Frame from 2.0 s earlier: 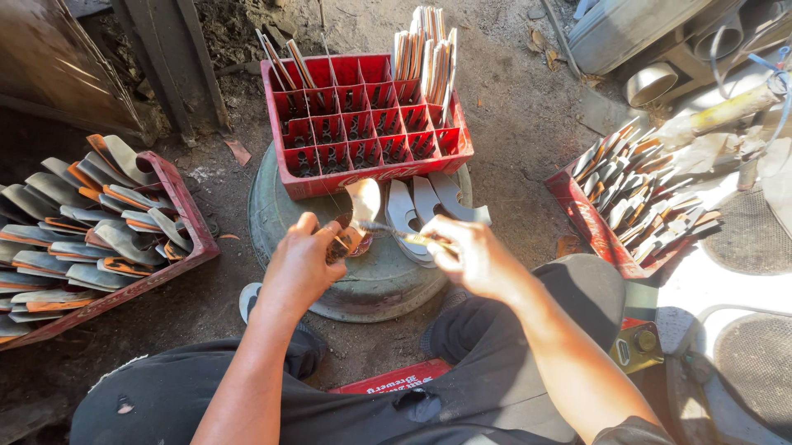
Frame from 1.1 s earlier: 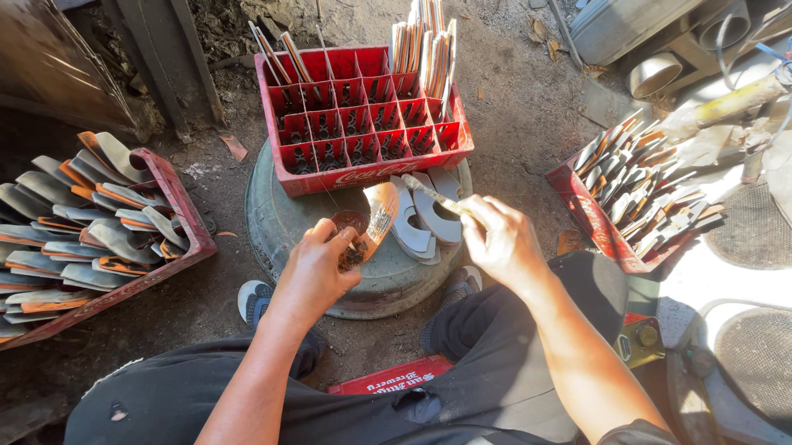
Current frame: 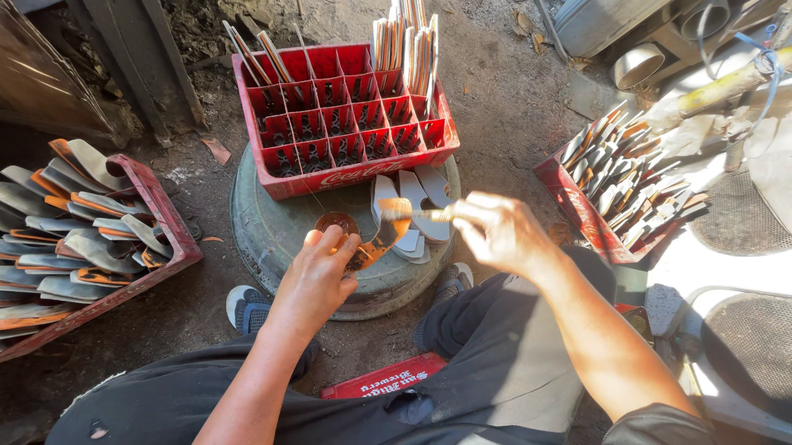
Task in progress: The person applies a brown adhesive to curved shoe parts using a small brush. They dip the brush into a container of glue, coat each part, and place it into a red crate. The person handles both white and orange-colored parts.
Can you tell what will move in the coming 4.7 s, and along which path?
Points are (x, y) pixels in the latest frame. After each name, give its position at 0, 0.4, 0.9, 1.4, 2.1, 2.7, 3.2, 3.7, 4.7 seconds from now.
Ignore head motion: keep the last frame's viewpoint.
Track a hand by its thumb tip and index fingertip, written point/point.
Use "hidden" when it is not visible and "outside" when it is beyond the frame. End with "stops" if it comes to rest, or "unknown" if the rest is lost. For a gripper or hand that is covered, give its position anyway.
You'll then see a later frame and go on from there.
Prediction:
small yellow-handled brush: (436, 215) (439, 210) (432, 232) (442, 199) (424, 217) (453, 176) (462, 182) (455, 184) (411, 198)
orange curved shoe part: (390, 231) (394, 234) (387, 229) (398, 237) (375, 220) (285, 48) hidden hidden hidden
left hand: (352, 283)/(357, 237) (355, 282)/(361, 238) (355, 281)/(355, 237) (358, 284)/(364, 242) (348, 272)/(350, 230) (234, 89)/(248, 46) (297, 71)/(298, 45) (311, 80)/(307, 63) (323, 55)/(328, 49)
right hand: (457, 224)/(442, 219) (460, 220)/(458, 216) (455, 242)/(447, 232) (464, 212)/(458, 203) (449, 221)/(443, 213) (468, 187)/(464, 179) (478, 195)/(478, 185) (471, 198)/(470, 190) (409, 217)/(415, 200)

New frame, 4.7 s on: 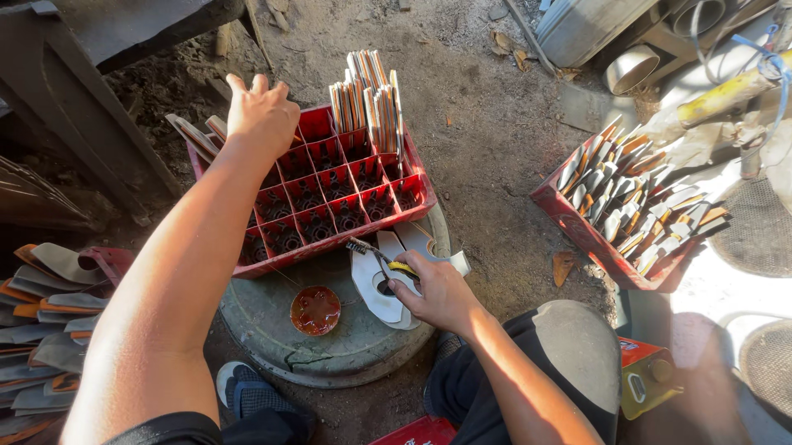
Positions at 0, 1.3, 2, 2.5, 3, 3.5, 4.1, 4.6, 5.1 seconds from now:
small yellow-handled brush: (391, 262) (263, 122) (247, 82) (247, 64) (273, 65) (370, 287) (357, 290) (362, 292) (350, 309)
orange curved shoe part: hidden (257, 115) (272, 128) (279, 130) (268, 130) stops
white curved shoe part: (370, 287) (370, 287) (370, 287) (370, 287) (370, 287) (369, 270) (322, 307) (88, 380) (153, 356)
left hand: (285, 123)/(291, 114) (254, 98)/(268, 81) (262, 108)/(263, 96) (257, 103)/(250, 76) (175, 120)/(164, 83) (207, 252)/(214, 219) (321, 325)/(327, 319) (103, 365)/(102, 361) (143, 341)/(159, 339)
right hand: (391, 284)/(396, 263) (273, 135)/(275, 124) (263, 90)/(280, 89) (249, 91)/(269, 81) (259, 101)/(280, 95) (383, 308)/(389, 287) (343, 340)/(358, 316) (376, 306)/(380, 292) (368, 313)/(370, 300)

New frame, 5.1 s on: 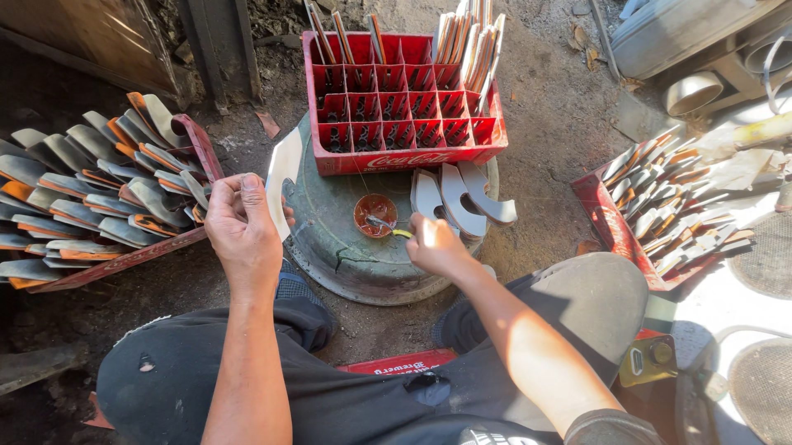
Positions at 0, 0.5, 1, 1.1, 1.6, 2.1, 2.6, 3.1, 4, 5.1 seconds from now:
small yellow-handled brush: (396, 231) (401, 237) (393, 224) (415, 205) (453, 183) (435, 206) (437, 202) (398, 230) (412, 216) (478, 175)
white curved shoe part: (280, 177) (315, 191) (363, 202) (362, 202) (361, 195) (365, 199) (365, 204) (362, 197) (365, 191) (411, 202)
left hand: (254, 177)/(262, 184) (285, 184)/(300, 187) (326, 199)/(331, 195) (327, 202)/(330, 198) (320, 198)/(327, 192) (325, 199)/(332, 193) (328, 200)/(333, 195) (318, 192)/(324, 188) (315, 189)/(323, 182) (372, 246)/(341, 169)
right hand: (412, 237)/(416, 228) (421, 243)/(417, 245) (416, 226)/(414, 213) (424, 225)/(419, 213) (460, 196)/(459, 189) (446, 216)/(444, 207) (446, 212)/(444, 208) (413, 240)/(408, 225) (434, 227)/(432, 217) (462, 198)/(466, 213)

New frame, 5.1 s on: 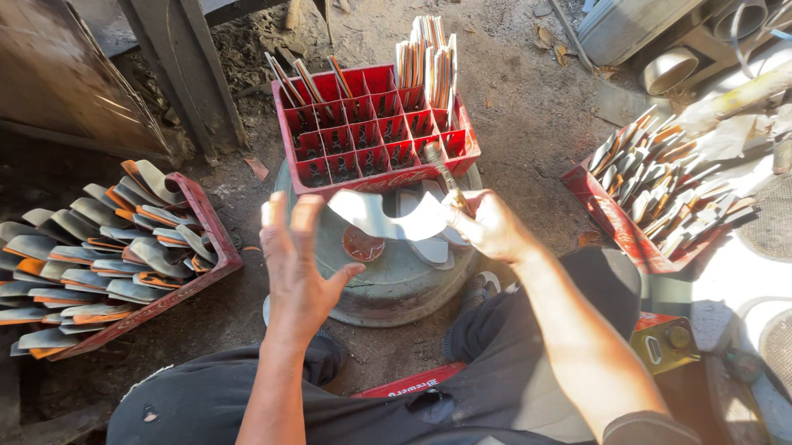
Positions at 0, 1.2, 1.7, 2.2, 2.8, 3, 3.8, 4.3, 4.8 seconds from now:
small yellow-handled brush: (452, 188) (398, 241) (407, 299) (405, 254) (447, 207) (430, 246) (440, 236) (448, 211) (433, 236)
white curved shoe part: (390, 224) (284, 182) (351, 237) (369, 234) (382, 240) (385, 243) (385, 245) (397, 250) (387, 240)
left hand: (360, 271)/(314, 204) (301, 231)/(276, 197) (321, 274)/(331, 242) (337, 279)/(348, 241) (345, 284)/(357, 246) (345, 284)/(360, 246) (349, 286)/(362, 247) (351, 288)/(369, 251) (356, 285)/(363, 246)
right hand: (439, 212)/(447, 225) (417, 249)/(419, 237) (435, 295)/(424, 293) (424, 253)/(416, 244) (461, 222)/(452, 217) (441, 246)/(432, 239) (450, 241)/(444, 234) (465, 218)/(458, 210) (444, 250)/(436, 242)

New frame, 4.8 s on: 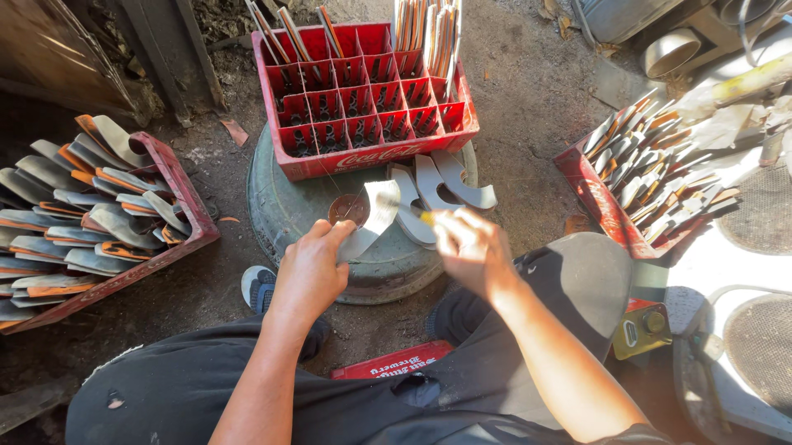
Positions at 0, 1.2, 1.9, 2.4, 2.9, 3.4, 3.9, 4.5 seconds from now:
small yellow-handled brush: (426, 216) (417, 214) (475, 163) (472, 167) (405, 218) (419, 211) (442, 203) (377, 219)
white curved shoe part: (376, 218) (361, 218) (324, 31) (335, 61) (338, 26) stops
white curved shoe part with rounded tip: (407, 208) (407, 208) (407, 208) (407, 208) (407, 208) (405, 213) (413, 275) (248, 176)
left hand: (342, 264)/(350, 224) (332, 261)/(339, 221) (288, 50)/(295, 3) (336, 46)/(341, 14) (346, 7)/outside (321, 219)/(313, 196) (378, 254)/(395, 269) (224, 186)/(270, 179)
right hand: (437, 232)/(429, 223) (441, 208)/(434, 203) (488, 175)/(486, 166) (486, 178)/(484, 167) (403, 241)/(422, 216) (424, 241)/(435, 232) (459, 222)/(439, 234) (390, 232)/(389, 217)

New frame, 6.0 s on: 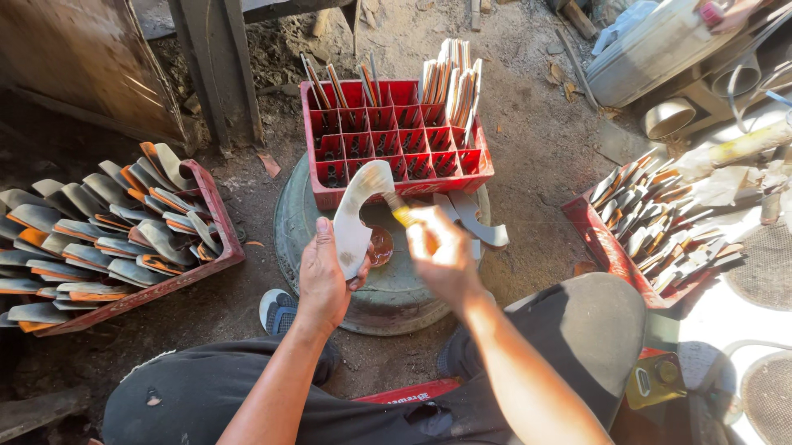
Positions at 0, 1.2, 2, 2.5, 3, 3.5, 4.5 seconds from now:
small yellow-handled brush: (402, 214) (413, 204) (416, 218) (390, 244) (399, 225) (392, 228) (445, 192)
left hand: (319, 220)/(357, 229) (318, 221)/(353, 231) (315, 224)/(350, 231) (320, 219)/(351, 228) (326, 223)/(353, 229) (318, 220)/(350, 228) (309, 214)/(347, 212)
right hand: (410, 228)/(406, 216) (422, 225)/(420, 215) (427, 230)/(424, 220) (408, 252)/(401, 240) (414, 237)/(410, 228) (406, 243)/(401, 231) (450, 207)/(444, 202)

